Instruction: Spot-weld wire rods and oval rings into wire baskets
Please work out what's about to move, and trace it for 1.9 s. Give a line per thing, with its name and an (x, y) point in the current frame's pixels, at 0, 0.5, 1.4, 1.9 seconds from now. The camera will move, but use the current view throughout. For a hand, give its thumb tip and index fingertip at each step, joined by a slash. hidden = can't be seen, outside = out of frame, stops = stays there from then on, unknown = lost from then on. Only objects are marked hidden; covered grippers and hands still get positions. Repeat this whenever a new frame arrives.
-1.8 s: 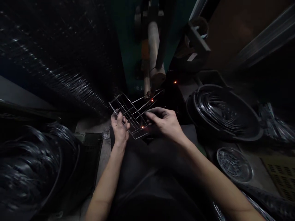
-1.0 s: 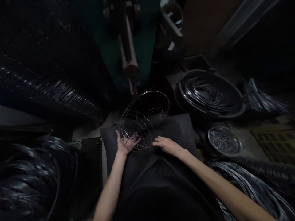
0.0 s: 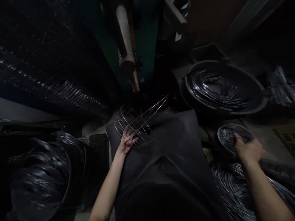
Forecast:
wire basket with oval hoops: (135, 126) (127, 120) (115, 115) (116, 116)
short wire rod: hidden (150, 104) (138, 95) (137, 93)
left hand: (130, 136)/(128, 126) (125, 132)/(121, 123) (117, 124)/(113, 119) (115, 121)/(113, 120)

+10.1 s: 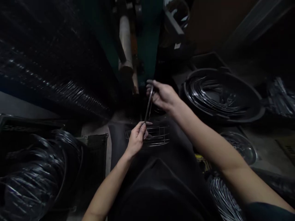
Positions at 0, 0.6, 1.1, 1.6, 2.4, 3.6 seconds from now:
round wire basket: (150, 136) (150, 136) (150, 136) (148, 132) (144, 110) (144, 108)
pair of oval wire rings: (149, 104) (140, 107) (141, 113) (143, 110) (138, 93) (144, 92)
left hand: (147, 123)/(153, 123) (137, 122)/(142, 128) (137, 124)/(142, 127) (139, 136)/(129, 122) (134, 114)/(120, 95) (133, 108)/(116, 86)
right hand: (149, 84)/(148, 87) (138, 111)/(140, 114) (133, 117)/(137, 119) (136, 105)/(140, 107) (129, 80)/(139, 84) (137, 74)/(140, 79)

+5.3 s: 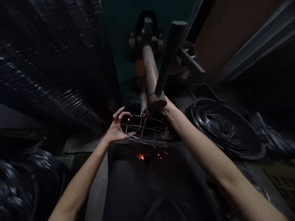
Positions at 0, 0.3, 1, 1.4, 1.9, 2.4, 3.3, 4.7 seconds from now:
round wire basket: (145, 130) (155, 156) (165, 189) (162, 186) (161, 175) (160, 147) (155, 132) (147, 131)
pair of oval wire rings: (148, 117) (159, 123) (165, 145) (164, 147) (162, 143) (160, 119) hidden (146, 116)
left hand: (135, 133)/(123, 107) (148, 168)/(157, 165) (176, 180)/(181, 172) (164, 144)/(163, 150) (152, 182)/(148, 163) (153, 150)/(140, 132) (149, 134)/(135, 110) (140, 132)/(123, 108)
right hand: (145, 93)/(149, 97) (166, 111)/(167, 112) (165, 128)/(162, 122) (161, 170)/(156, 167) (155, 153)/(157, 149) (154, 119)/(158, 116) (148, 107)/(154, 105) (144, 99)/(147, 101)

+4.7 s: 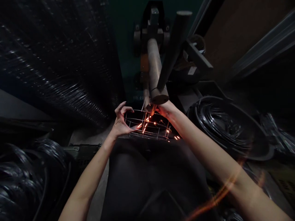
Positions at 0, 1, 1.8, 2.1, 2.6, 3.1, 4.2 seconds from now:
round wire basket: (148, 126) (154, 148) (162, 211) (160, 208) (165, 207) (164, 211) (171, 211)
pair of oval wire rings: (148, 112) (160, 130) (158, 163) (155, 158) (156, 152) (156, 154) (159, 153)
left hand: (142, 127)/(125, 102) (159, 138)/(160, 135) (146, 133)/(149, 127) (145, 127)/(148, 121) (143, 116)/(143, 113) (143, 116)/(143, 115) (145, 116)/(144, 117)
right hand: (146, 95)/(149, 97) (150, 153)/(146, 154) (172, 136)/(164, 125) (170, 130)/(159, 119) (165, 118)/(157, 111) (163, 117)/(158, 112) (163, 116)/(162, 116)

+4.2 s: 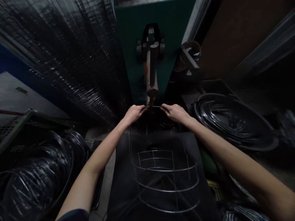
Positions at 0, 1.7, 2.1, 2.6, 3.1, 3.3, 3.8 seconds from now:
round wire basket: (165, 180) (145, 131) (136, 126) (134, 126) (131, 125) (130, 125) (129, 126)
pair of oval wire rings: (158, 139) (161, 120) (154, 117) (152, 115) (149, 113) (147, 114) (146, 115)
short wire rod: hidden hidden hidden (159, 113) (154, 111) stops
left hand: (146, 108)/(145, 110) (133, 121)/(134, 123) (127, 121)/(126, 118) (124, 121)/(123, 118) (130, 123)/(121, 118) (129, 123)/(119, 117) (127, 122)/(119, 117)
right hand: (160, 108)/(161, 109) (249, 173)/(249, 173) (236, 155)/(240, 158) (158, 112)/(160, 115) (154, 111)/(157, 113) (153, 112)/(156, 113) (151, 111)/(154, 111)

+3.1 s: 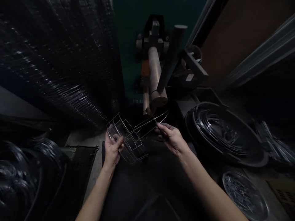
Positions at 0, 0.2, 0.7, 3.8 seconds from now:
right hand: (156, 124)/(158, 125) (154, 124)/(157, 125) (152, 123)/(156, 123) (235, 188)/(234, 181)

